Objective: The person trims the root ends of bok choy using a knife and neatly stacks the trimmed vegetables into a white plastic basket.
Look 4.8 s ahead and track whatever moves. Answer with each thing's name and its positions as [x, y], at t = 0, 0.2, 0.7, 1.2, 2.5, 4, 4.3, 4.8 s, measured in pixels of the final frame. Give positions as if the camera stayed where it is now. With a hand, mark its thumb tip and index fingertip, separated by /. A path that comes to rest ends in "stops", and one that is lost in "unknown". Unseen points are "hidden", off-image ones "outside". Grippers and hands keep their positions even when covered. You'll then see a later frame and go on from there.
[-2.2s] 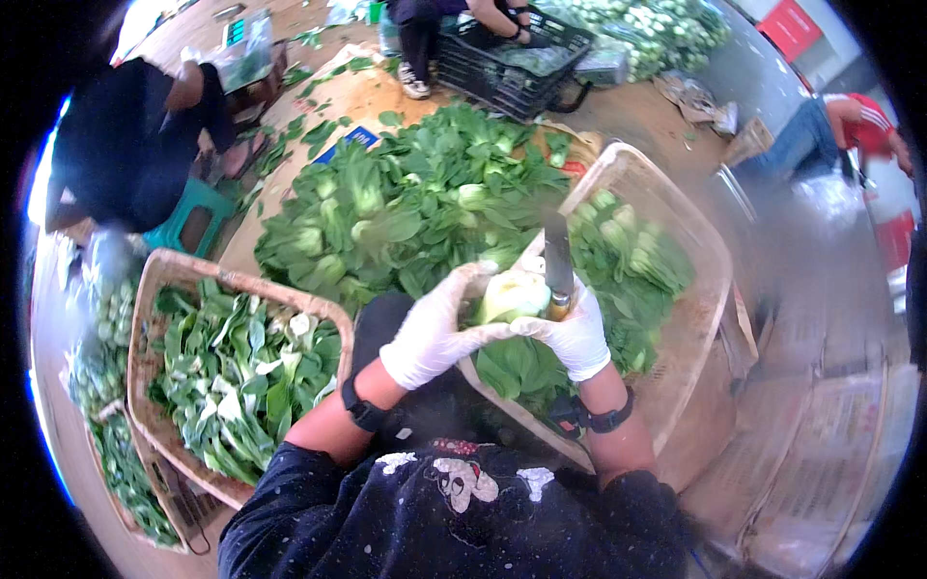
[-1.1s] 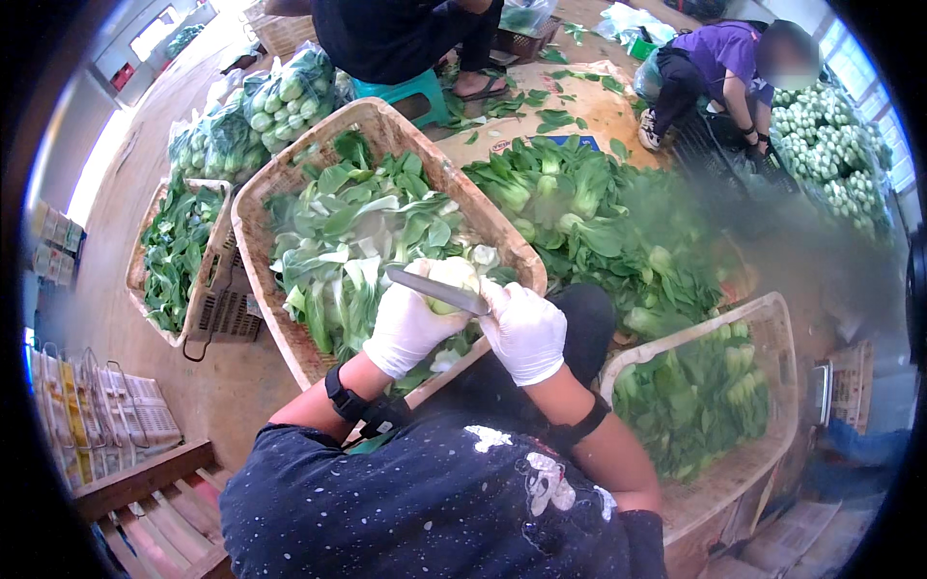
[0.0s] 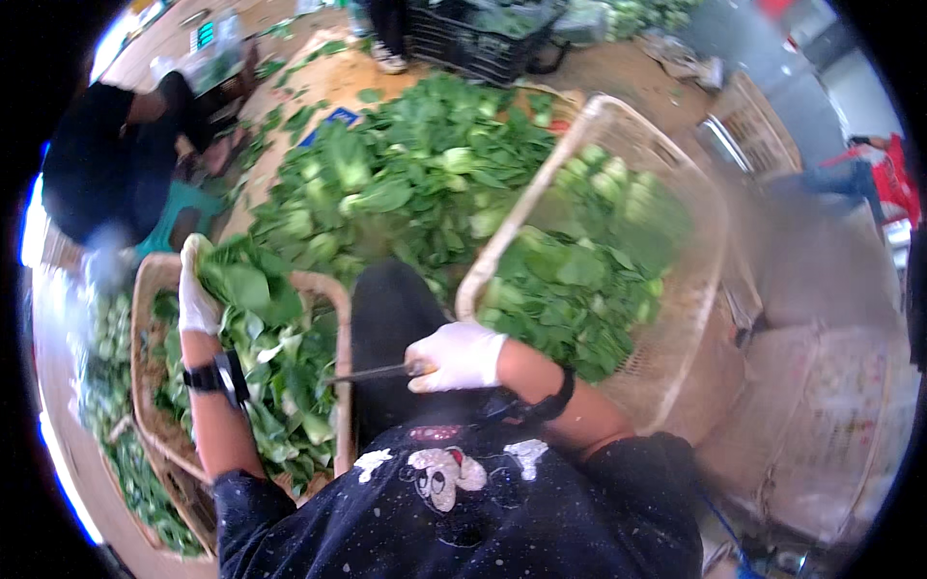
knife with wooden handle: [384, 372] [580, 242] [619, 225] [654, 211] [246, 359] [251, 324] [330, 185] hidden
bok choy: [243, 278] [388, 140] [388, 140] [388, 140] hidden hidden hidden hidden
bok choy: hidden [638, 202] [640, 209] [610, 209] [278, 404] [305, 400] [297, 256] [345, 164]
left hand: [184, 250]/[203, 243] [245, 162]/[253, 160] [544, 229]/[529, 188] [580, 245]/[570, 182] [290, 428]/[257, 383] [234, 399]/[239, 389] [207, 384]/[176, 375] [535, 206]/[520, 177]
right hand: [414, 382]/[418, 368] [567, 271]/[574, 272] [636, 231]/[643, 214] [601, 232]/[624, 218] [286, 414]/[272, 365] [266, 386]/[268, 372] [302, 218]/[311, 223] [620, 184]/[631, 185]

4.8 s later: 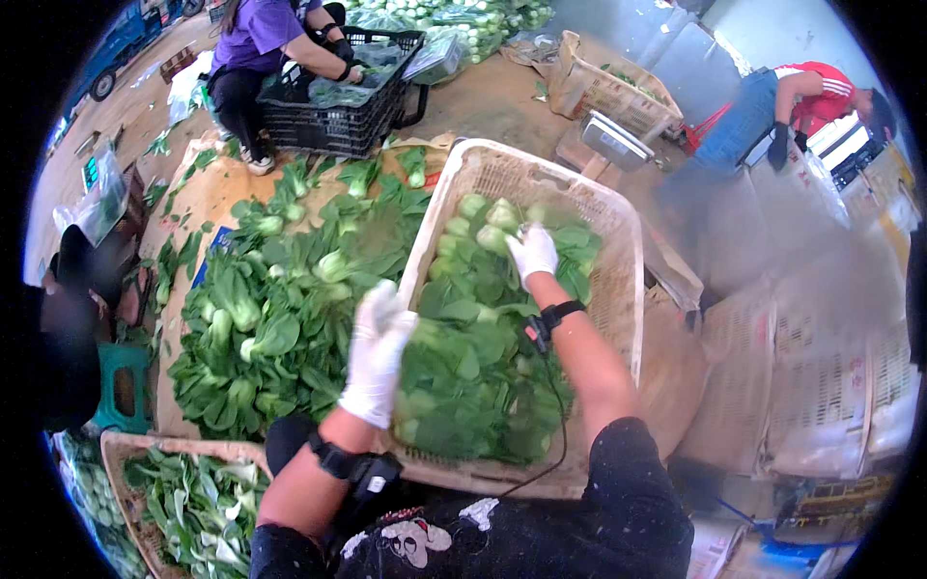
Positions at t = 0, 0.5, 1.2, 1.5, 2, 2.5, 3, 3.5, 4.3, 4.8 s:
knife with wooden handle: hidden hidden [583, 235] [555, 290] [560, 301] [277, 510] [236, 506] [192, 512] [451, 217] [506, 236]
bok choy: hidden [546, 241] [569, 233] [480, 302] [482, 319] [257, 504] outside [265, 576] hidden hidden
left hand: [403, 321]/[382, 288] [448, 335]/[435, 309] [462, 330]/[446, 302] [484, 339]/[463, 284] [485, 346]/[460, 296] [289, 515]/[266, 488] outside/[220, 574] [207, 561]/[204, 535] [339, 383]/[303, 334] [415, 376]/[388, 328]
right hand: [507, 234]/[520, 230] [561, 248]/[565, 242] [553, 245]/[571, 219] [481, 326]/[513, 301] [490, 329]/[519, 315] [317, 493]/[286, 479] [255, 521]/[251, 500] [244, 560]/[228, 521] [428, 246]/[431, 245] [542, 235]/[551, 217]

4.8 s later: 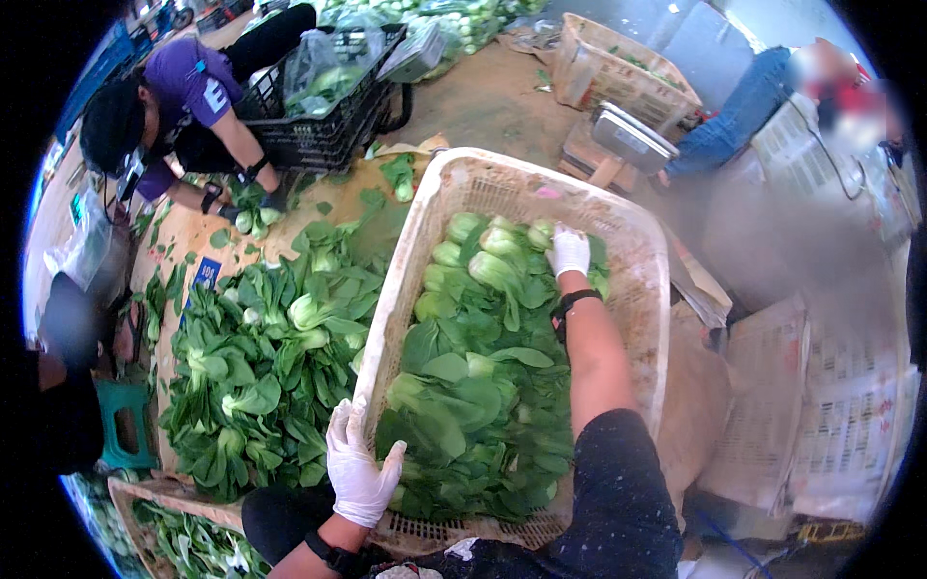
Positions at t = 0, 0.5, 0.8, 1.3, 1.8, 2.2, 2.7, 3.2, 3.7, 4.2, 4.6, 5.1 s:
knife with wooden handle: [494, 285] [567, 307] [450, 400] [436, 423] [453, 420] [445, 442] [583, 418] [347, 423] [494, 348] [592, 291] [458, 520] [206, 519]
bok choy: [546, 237] [505, 320] [385, 454] [420, 483] [435, 479] [439, 487] [301, 374] [216, 380] [216, 380] [216, 380] hidden hidden
bok choy leaf: hidden hidden hidden hidden hidden hidden [540, 495] [290, 562] hidden hidden hidden hidden
bok choy: hidden hidden hidden hidden hidden hidden hidden [487, 346] [483, 265] [511, 305] [375, 511] hidden
left hand: [396, 448]/[358, 402] [412, 447]/[361, 401] [417, 490]/[374, 411] [440, 502]/[426, 455] [434, 490]/[435, 449] [446, 517]/[443, 466] [224, 402]/[255, 368] [278, 547]/[271, 506] [189, 530]/[157, 511] [314, 476]/[265, 414] [389, 564]/[347, 484] unknown
right hand: [549, 251]/[558, 230] [502, 351]/[520, 299] [419, 464]/[417, 410] [438, 472]/[440, 432] [437, 493]/[444, 433] [462, 486]/[467, 451] [549, 429]/[536, 419] [334, 465]/[325, 453] [488, 281]/[498, 262] [529, 335]/[538, 301] [405, 529]/[437, 514] [244, 542]/[243, 525]

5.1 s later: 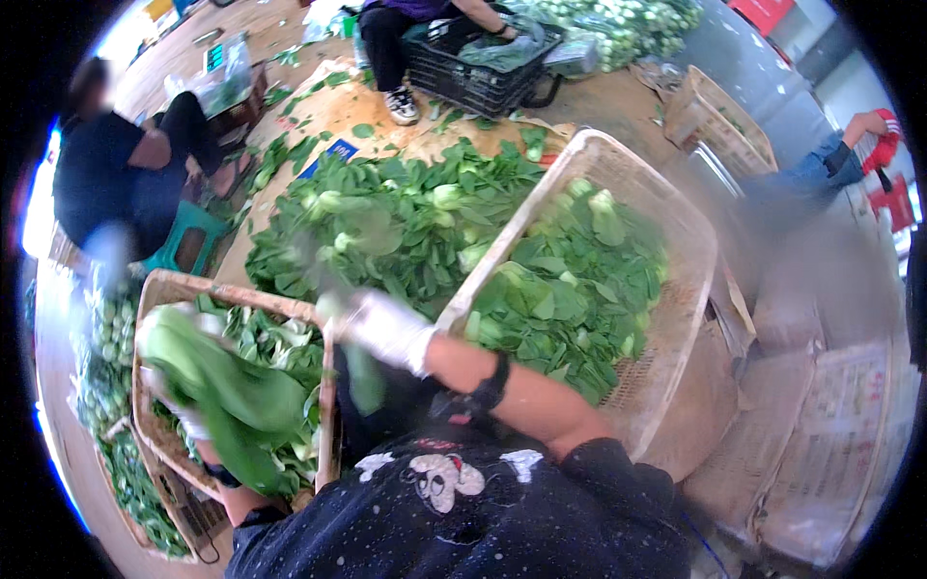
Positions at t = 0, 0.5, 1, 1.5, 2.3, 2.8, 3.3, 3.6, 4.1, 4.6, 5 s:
knife with wooden handle: [322, 275] [631, 211] [637, 210] [465, 283] [266, 330] [290, 342] [349, 250] [378, 247] [455, 200] [563, 226] [619, 242]
bok choy: [217, 388] [360, 203] [360, 203] hidden hidden hidden hidden hidden hidden hidden hidden
bok choy: [604, 211] [604, 211] [616, 214] [352, 305] [240, 420] [312, 416] [351, 341] [396, 337] [425, 164] hidden hidden
left hand: [163, 356]/[198, 302] [329, 188]/[318, 187] [507, 260]/[482, 225] [384, 327]/[360, 265] [258, 435]/[224, 397] [253, 381]/[256, 369] [334, 326]/[335, 292] [367, 321]/[366, 274] [223, 320]/[199, 302] [520, 293]/[523, 258] [523, 315]/[522, 289]
right hand: [350, 306]/[350, 299] [601, 226]/[611, 228] [602, 228]/[622, 210] [448, 290]/[442, 265] [278, 379]/[287, 354] [309, 409]/[290, 366] [358, 311]/[349, 278] [406, 301]/[376, 288] [445, 162]/[444, 166] [658, 264]/[662, 266] [659, 272]/[662, 273]

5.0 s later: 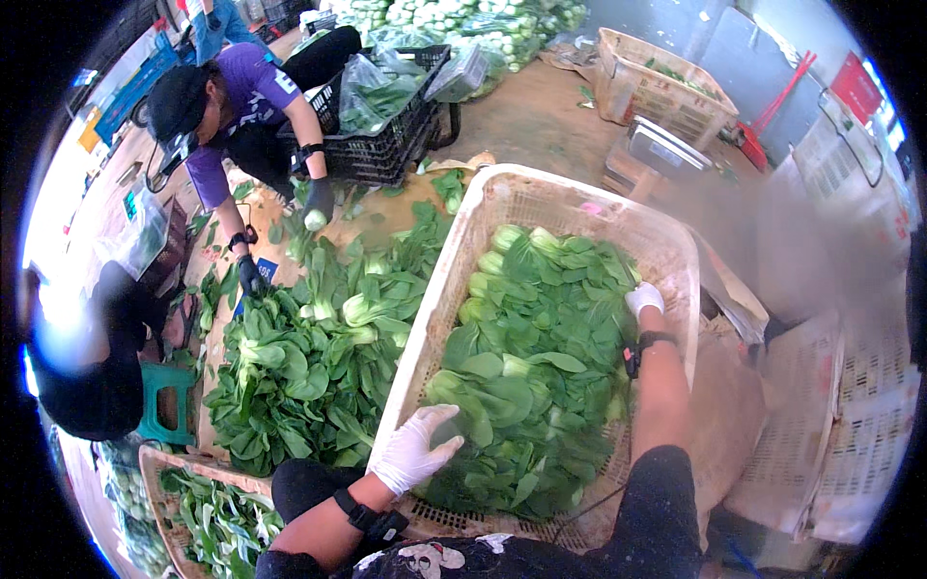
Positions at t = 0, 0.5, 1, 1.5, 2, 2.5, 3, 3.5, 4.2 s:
knife with wooden handle: [568, 291] [634, 275] [639, 276] [585, 299] [591, 401] [656, 319] [626, 293] [639, 331] [600, 385]
bok choy: hidden hidden [603, 297] [546, 320] [472, 397] [269, 328] [269, 312] stops
bok choy: hidden hidden hidden hidden hidden hidden hidden [601, 375] [569, 444]
left hand: [460, 443]/[453, 411] [465, 439]/[460, 411] [464, 437]/[462, 409] [481, 439]/[468, 388] [472, 439]/[444, 365] [265, 312]/[272, 318] [472, 381]/[473, 351] [571, 410]/[549, 342] [546, 467]/[568, 432]
right hand: [633, 295]/[638, 291] [639, 294]/[643, 289] [631, 310]/[635, 291] [566, 345]/[580, 317] [556, 410]/[551, 392] [647, 344]/[656, 330] [616, 309]/[620, 317] [631, 347]/[628, 353] [599, 408]/[603, 402]

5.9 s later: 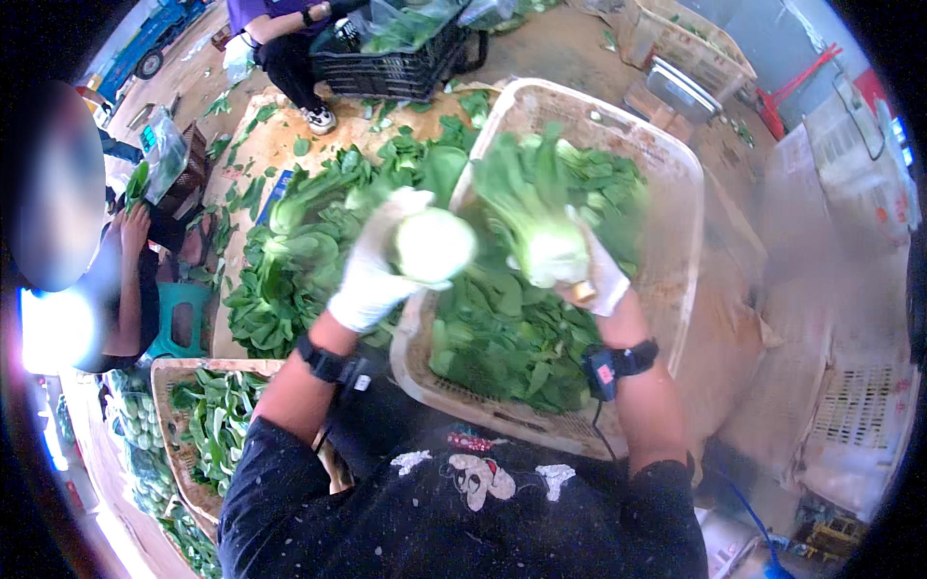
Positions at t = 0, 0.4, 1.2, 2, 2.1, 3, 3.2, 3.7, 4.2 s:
knife with wooden handle: [579, 287] [354, 167] [710, 285] [582, 303] [549, 323] [605, 352] [577, 284] [695, 249] [701, 204]
bok choy: [432, 246] [269, 203] hidden hidden hidden hidden hidden hidden hidden
bok choy: [539, 224] [326, 166] hidden hidden hidden hidden hidden hidden hidden
bok choy: hidden [624, 300] [625, 295] [532, 331] [366, 214] hidden hidden hidden hidden
bok choy: hidden hidden hidden [539, 380] [519, 408] [498, 432] [284, 309] [197, 365] hidden
left hand: [447, 289]/[425, 203] [281, 232]/[270, 198] [611, 313]/[620, 275] [531, 338]/[526, 327] [408, 233]/[406, 238] [458, 459]/[458, 406] [263, 398]/[259, 367] [213, 410]/[185, 388] [339, 201]/[327, 178]
right hand: [571, 212]/[527, 218] [325, 175]/[323, 187] [687, 289]/[688, 285] [551, 383]/[559, 326] [531, 398]/[533, 360] [594, 356]/[583, 357] [576, 313]/[576, 305] [691, 261]/[693, 259] [703, 229]/[712, 221]

